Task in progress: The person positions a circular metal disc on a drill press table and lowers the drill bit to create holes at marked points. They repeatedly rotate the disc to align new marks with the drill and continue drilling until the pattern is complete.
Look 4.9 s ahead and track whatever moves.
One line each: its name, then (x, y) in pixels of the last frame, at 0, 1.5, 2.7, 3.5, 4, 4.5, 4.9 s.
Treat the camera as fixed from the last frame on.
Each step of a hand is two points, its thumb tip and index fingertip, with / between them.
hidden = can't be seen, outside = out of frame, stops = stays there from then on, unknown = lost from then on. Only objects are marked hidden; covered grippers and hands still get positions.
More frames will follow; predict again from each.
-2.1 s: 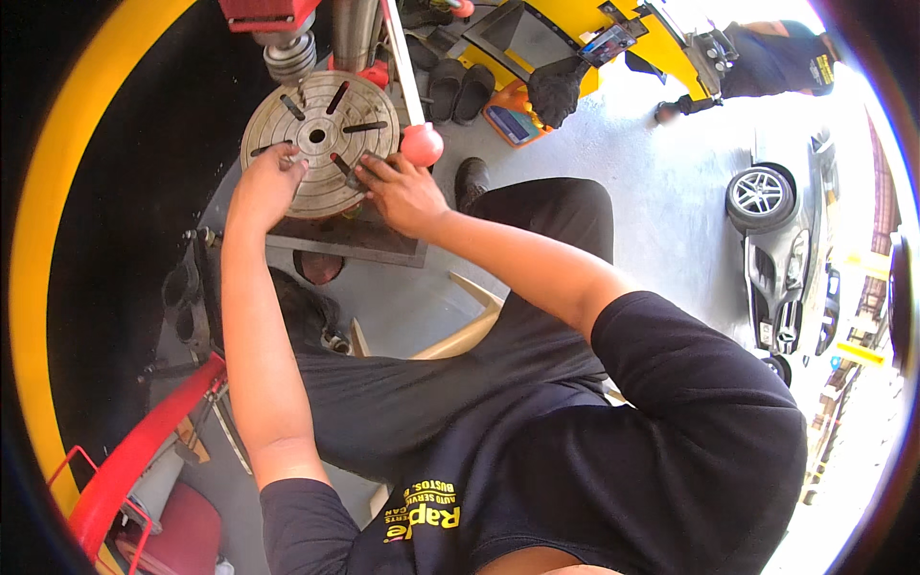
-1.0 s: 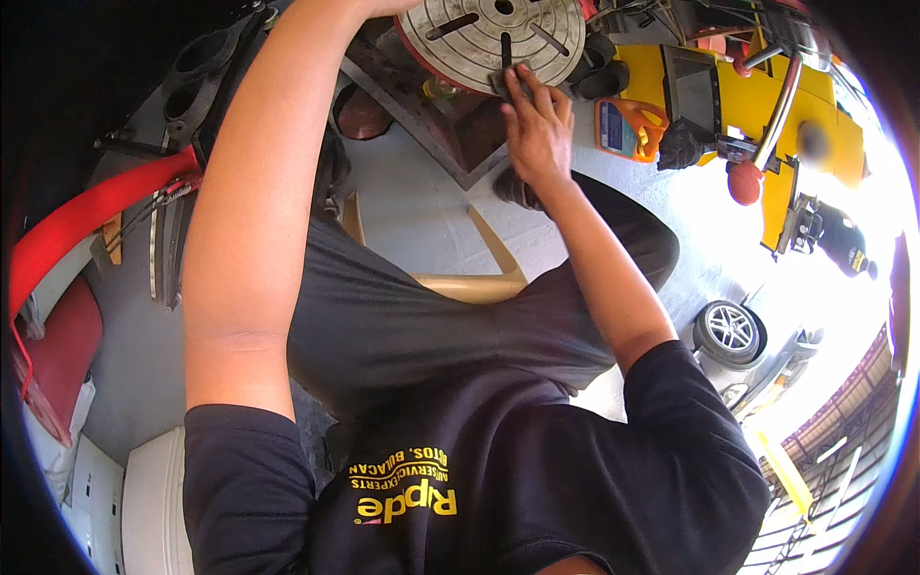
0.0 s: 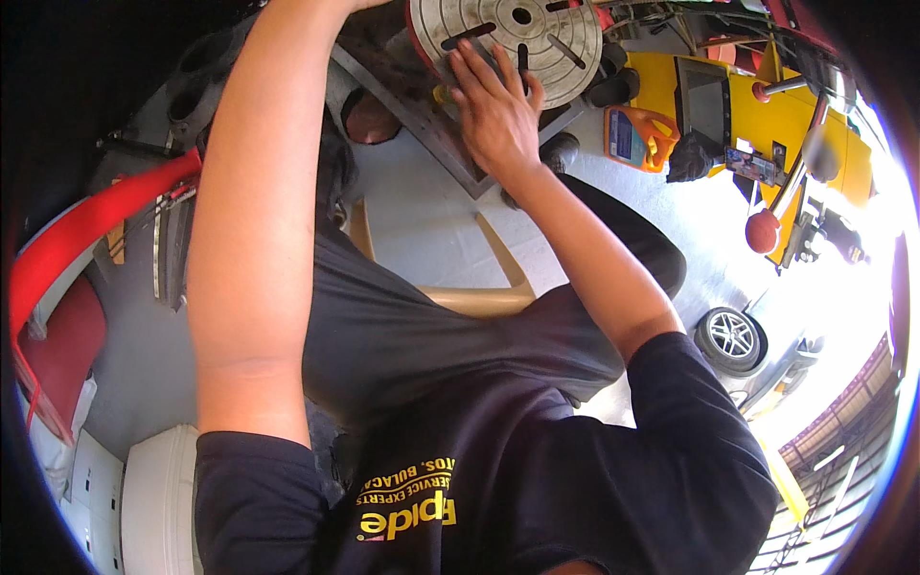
small dark sandpaper piece: (457, 63) (414, 12) outside hidden hidden hidden (571, 5)
right hand: (462, 93)/(457, 52) (424, 34)/outside outside outside outside outside (567, 15)/outside

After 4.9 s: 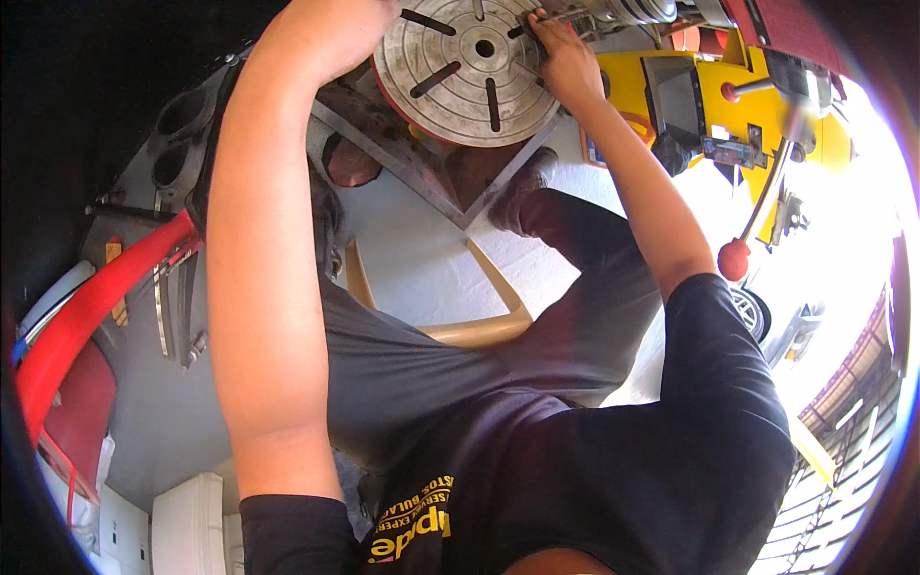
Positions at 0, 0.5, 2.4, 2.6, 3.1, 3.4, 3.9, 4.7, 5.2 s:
small dark sandpaper piece: (533, 26) (518, 29) (545, 68) (524, 107) (525, 111) (529, 89) (513, 120) (457, 117) (453, 89)
small silver metal piece: hidden hidden (429, 31) (432, 32) (417, 44) (436, 45) (429, 54) hidden hidden
left hand: (392, 0)/outside (425, 9)/(411, 0) (437, 47)/(433, 31) (449, 49)/(452, 25) (429, 56)/(432, 32) (444, 58)/(441, 36) (433, 67)/(434, 42) (448, 28)/(439, 12) outside
right hand: (530, 37)/(523, 4) (523, 40)/(515, 9) (554, 103)/(544, 60) (541, 146)/(537, 98) (529, 150)/(523, 101) (533, 138)/(529, 90) (506, 164)/(511, 116) (466, 149)/(456, 105) (466, 124)/(447, 82)

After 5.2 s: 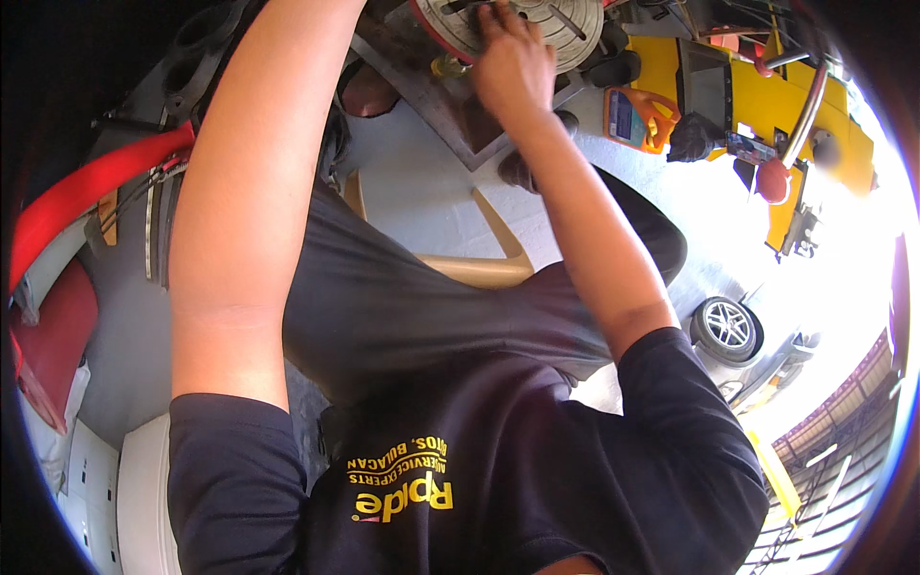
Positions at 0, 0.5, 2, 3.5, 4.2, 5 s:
small dark sandpaper piece: (483, 19) (466, 50) (462, 12) outside outside outside
right hand: (491, 54)/(478, 12) (490, 78)/(476, 33) (467, 53)/(442, 15) (492, 7)/outside outside outside

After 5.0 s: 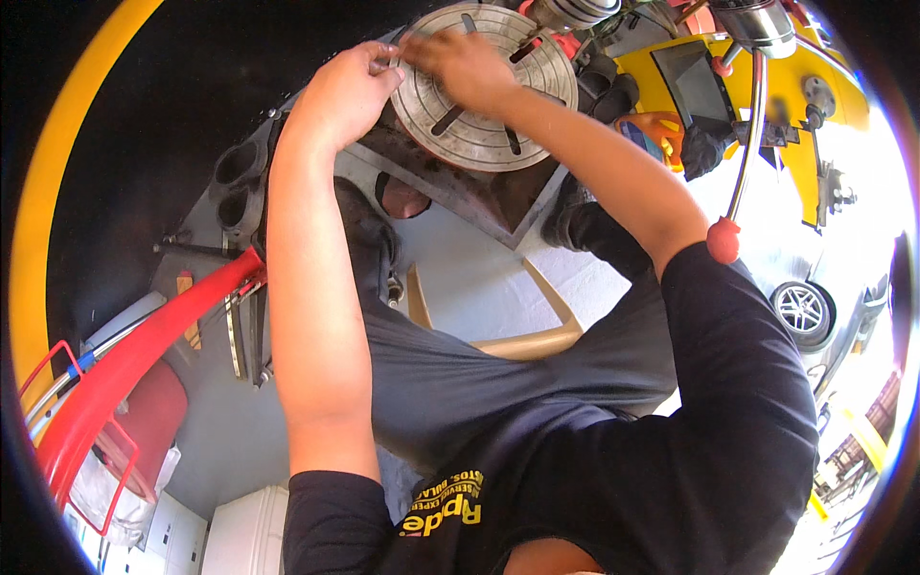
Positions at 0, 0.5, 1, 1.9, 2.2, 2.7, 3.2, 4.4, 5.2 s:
small dark sandpaper piece: (503, 42) (532, 50) (529, 72) (524, 117) (493, 92) (500, 62) (473, 108) (511, 99) (515, 151)
small silver metal piece: (391, 62) (400, 55) hidden hidden (402, 65) (414, 72) (423, 78) hidden hidden
left hand: (393, 69)/(386, 49) (413, 65)/(404, 48) (430, 69)/(422, 51) (422, 78)/(423, 65) (417, 75)/(416, 58) (425, 77)/(424, 66) (431, 88)/(424, 64) (422, 78)/(418, 70) (426, 88)/(423, 73)
right hand: (449, 57)/(407, 36) (545, 80)/(526, 51) (527, 41)/(499, 18) (545, 145)/(525, 109) (526, 115)/(499, 80) (519, 93)/(496, 59) (502, 129)/(473, 98) (529, 121)/(495, 87) (529, 182)/(510, 145)

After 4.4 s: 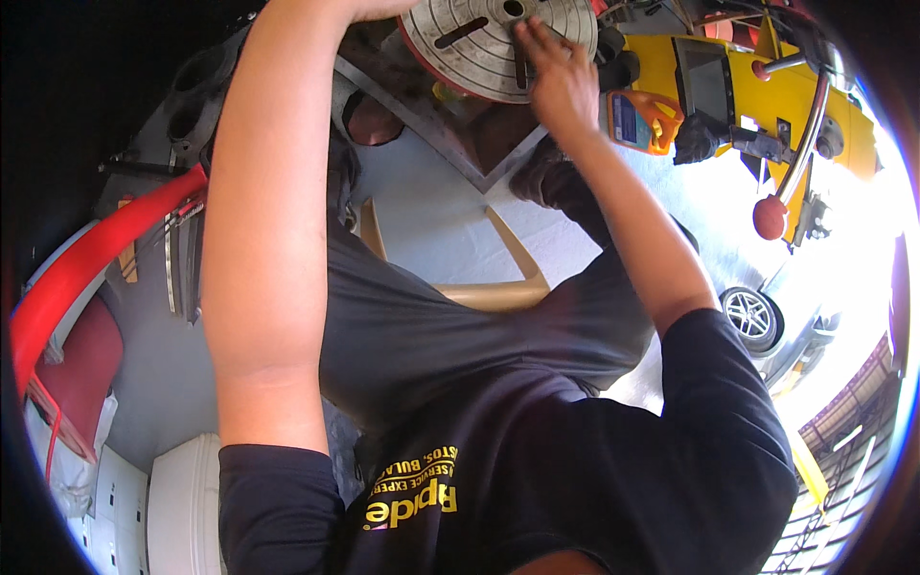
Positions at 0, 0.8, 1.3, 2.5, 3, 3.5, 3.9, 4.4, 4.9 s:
small dark sandpaper piece: (523, 34) (514, 87) (492, 8) (477, 23) outside (460, 26) (465, 37) (462, 4) outside
right hand: (537, 61)/(510, 18) (522, 122)/(511, 79) (482, 25)/(480, 1) (446, 40)/(444, 14) (461, 26)/outside (464, 41)/(459, 12) (454, 58)/(453, 29) (447, 31)/(448, 2) (426, 22)/outside

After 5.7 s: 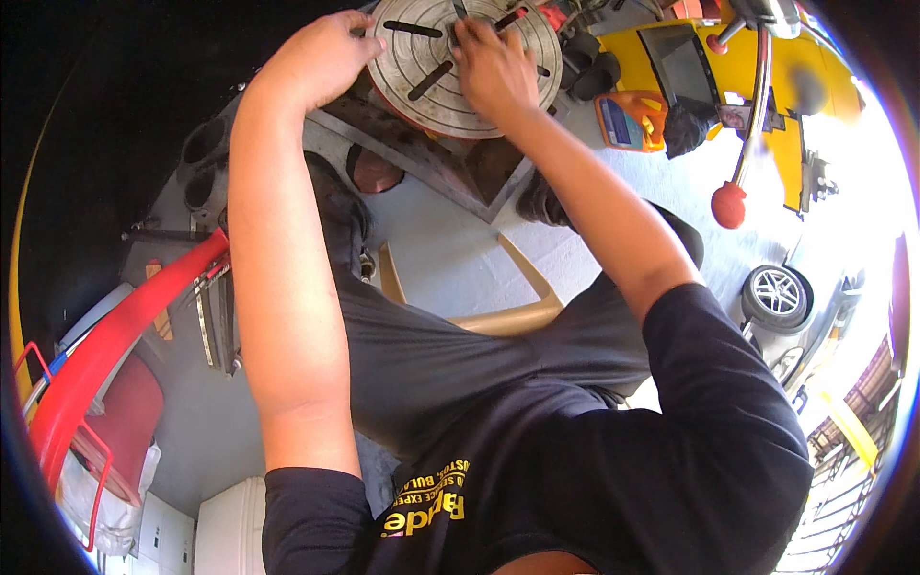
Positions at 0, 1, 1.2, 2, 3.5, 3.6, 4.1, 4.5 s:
small dark sandpaper piece: (464, 30) (441, 24) (436, 23) (514, 116) (423, 83) (412, 101) (373, 86) (423, 100)
small silver metal piece: (365, 33) (388, 45) (388, 49) hidden hidden hidden hidden hidden
left hand: (382, 44)/(369, 24) (398, 57)/(384, 35) (399, 61)/(384, 37) (448, 128)/(446, 106) (455, 109)/(410, 72) (450, 130)/(416, 93) (439, 123)/(395, 80) (481, 167)/(439, 114)
right hand: (454, 56)/(451, 28) (417, 28)/(416, 5) (419, 47)/(416, 20) (514, 124)/(500, 107) (538, 65)/(526, 54) (533, 69)/(525, 55) (521, 68)/(518, 53) (518, 68)/(514, 55)

